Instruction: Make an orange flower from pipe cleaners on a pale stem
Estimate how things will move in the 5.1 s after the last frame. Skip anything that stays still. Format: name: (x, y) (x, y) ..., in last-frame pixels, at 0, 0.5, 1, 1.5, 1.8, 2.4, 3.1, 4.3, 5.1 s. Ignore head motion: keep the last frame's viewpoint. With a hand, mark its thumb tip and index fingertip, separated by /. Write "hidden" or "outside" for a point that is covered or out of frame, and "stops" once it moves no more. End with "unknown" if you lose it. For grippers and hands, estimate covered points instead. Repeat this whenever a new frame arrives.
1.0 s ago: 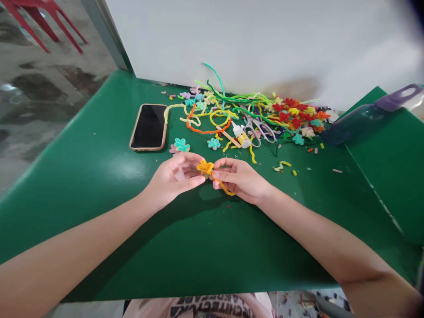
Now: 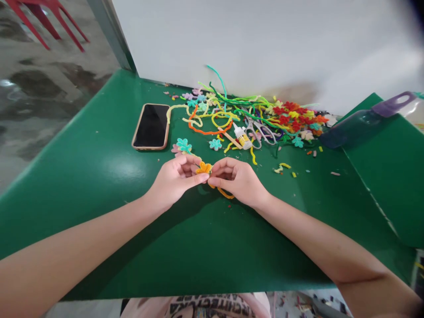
left hand: (210, 179)/(201, 166) (211, 177)/(200, 166) (204, 170)/(195, 159) (211, 182)/(203, 167) (209, 178)/(201, 165) (212, 181)/(203, 169) (212, 181)/(204, 169) (210, 178)/(202, 164) (211, 177)/(200, 168)
right hand: (207, 185)/(213, 173) (209, 183)/(213, 176) (213, 176)/(214, 171) (220, 177)/(215, 180) (219, 172)/(217, 172) (219, 171)/(221, 173) (216, 172)/(218, 171) (218, 171)/(219, 172) (215, 174)/(217, 179)

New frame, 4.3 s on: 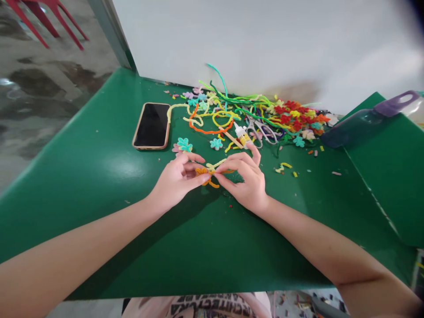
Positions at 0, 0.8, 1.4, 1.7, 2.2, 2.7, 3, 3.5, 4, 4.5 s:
left hand: (211, 178)/(203, 164) (213, 177)/(201, 168) (207, 170)/(198, 165) (207, 170)/(198, 166) (206, 171)/(197, 169) (207, 174)/(198, 171) (209, 174)/(199, 168) (203, 169)/(192, 163) (208, 179)/(199, 171) (206, 173)/(198, 169)
right hand: (219, 171)/(220, 172) (216, 173)/(218, 179) (219, 173)/(219, 169) (219, 174)/(220, 167) (217, 176)/(214, 176) (216, 177)/(212, 179) (216, 178)/(211, 180) (217, 166)/(216, 165) (211, 185)/(212, 178) (211, 181)/(214, 174)

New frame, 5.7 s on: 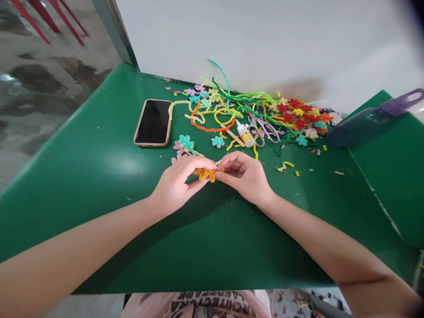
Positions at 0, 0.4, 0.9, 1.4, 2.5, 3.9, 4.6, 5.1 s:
orange pipe cleaner flower: (207, 175) (205, 177) (201, 172) (206, 174) (209, 167) (203, 174) (203, 174) (206, 164)
left hand: (207, 177)/(211, 171) (209, 177)/(212, 175) (208, 176)/(205, 169) (212, 173)/(202, 166) (206, 169)/(205, 154) (209, 173)/(203, 159) (208, 170)/(204, 158) (207, 173)/(211, 154)
right hand: (215, 177)/(222, 168) (214, 181)/(221, 166) (214, 178)/(219, 165) (218, 175)/(227, 173) (220, 171)/(227, 164) (222, 181)/(212, 183) (222, 179)/(216, 180) (218, 169)/(221, 159)

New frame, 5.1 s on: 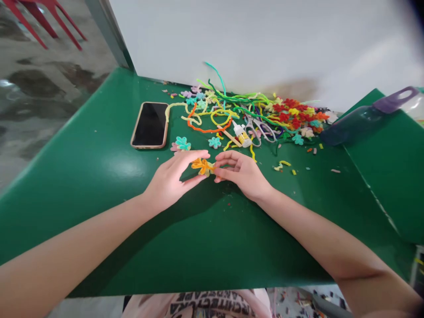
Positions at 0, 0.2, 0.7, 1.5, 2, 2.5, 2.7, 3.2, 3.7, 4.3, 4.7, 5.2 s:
orange pipe cleaner flower: (202, 165) (202, 169) (200, 174) (199, 171) (198, 170) (198, 171) (202, 165) (194, 169) (200, 176) (195, 170) (193, 168) (192, 166)
left hand: (203, 174)/(207, 155) (200, 172)/(207, 165) (202, 174)/(207, 174) (205, 172)/(200, 158) (201, 168)/(196, 160) (202, 169)/(199, 159) (204, 170)/(200, 153) (203, 173)/(199, 164) (205, 172)/(200, 162) (206, 177)/(201, 165) (208, 175)/(198, 165) (205, 171)/(189, 162)
right hand: (214, 170)/(217, 160) (214, 173)/(215, 162) (213, 177)/(214, 165) (223, 176)/(214, 181) (219, 176)/(214, 178) (218, 179)/(215, 180) (215, 171)/(220, 165) (213, 173)/(214, 162) (220, 175)/(216, 179) (218, 175)/(219, 179) (218, 174)/(223, 178) (216, 174)/(228, 175)

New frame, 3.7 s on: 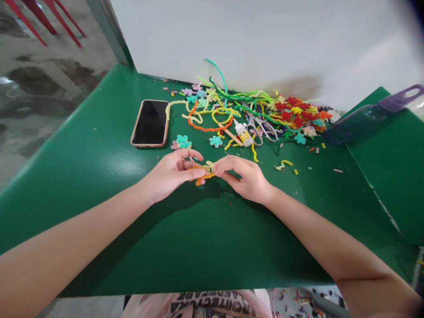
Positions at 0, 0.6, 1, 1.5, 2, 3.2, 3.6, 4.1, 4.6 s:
orange pipe cleaner flower: (201, 175) (196, 169) (194, 167) (193, 164) (196, 161) (205, 170) (205, 170) (206, 168) (207, 166)
left hand: (206, 171)/(201, 161) (207, 176)/(202, 164) (209, 174)/(199, 164) (206, 170)/(190, 161) (206, 170)/(194, 155) (212, 181)/(205, 165) (211, 180)/(205, 165) (210, 175)/(207, 162) (209, 175)/(205, 160)
right hand: (221, 174)/(217, 178) (219, 174)/(221, 178) (219, 173)/(224, 177) (217, 173)/(229, 174) (216, 174)/(220, 171) (213, 175)/(225, 170) (214, 177)/(218, 172) (216, 177)/(215, 179) (217, 175)/(216, 178)

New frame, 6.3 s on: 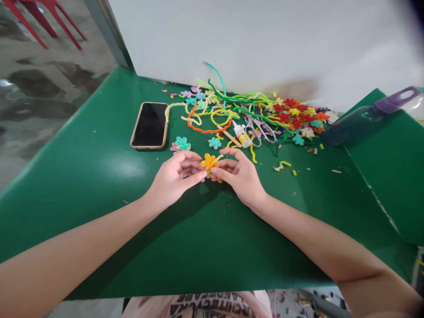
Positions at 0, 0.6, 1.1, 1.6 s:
left hand: (206, 173)/(200, 161) (207, 172)/(199, 164) (206, 171)/(198, 161) (200, 164)/(196, 161)
right hand: (212, 170)/(221, 156) (211, 172)/(223, 163) (210, 175)/(219, 165) (216, 165)/(224, 160)

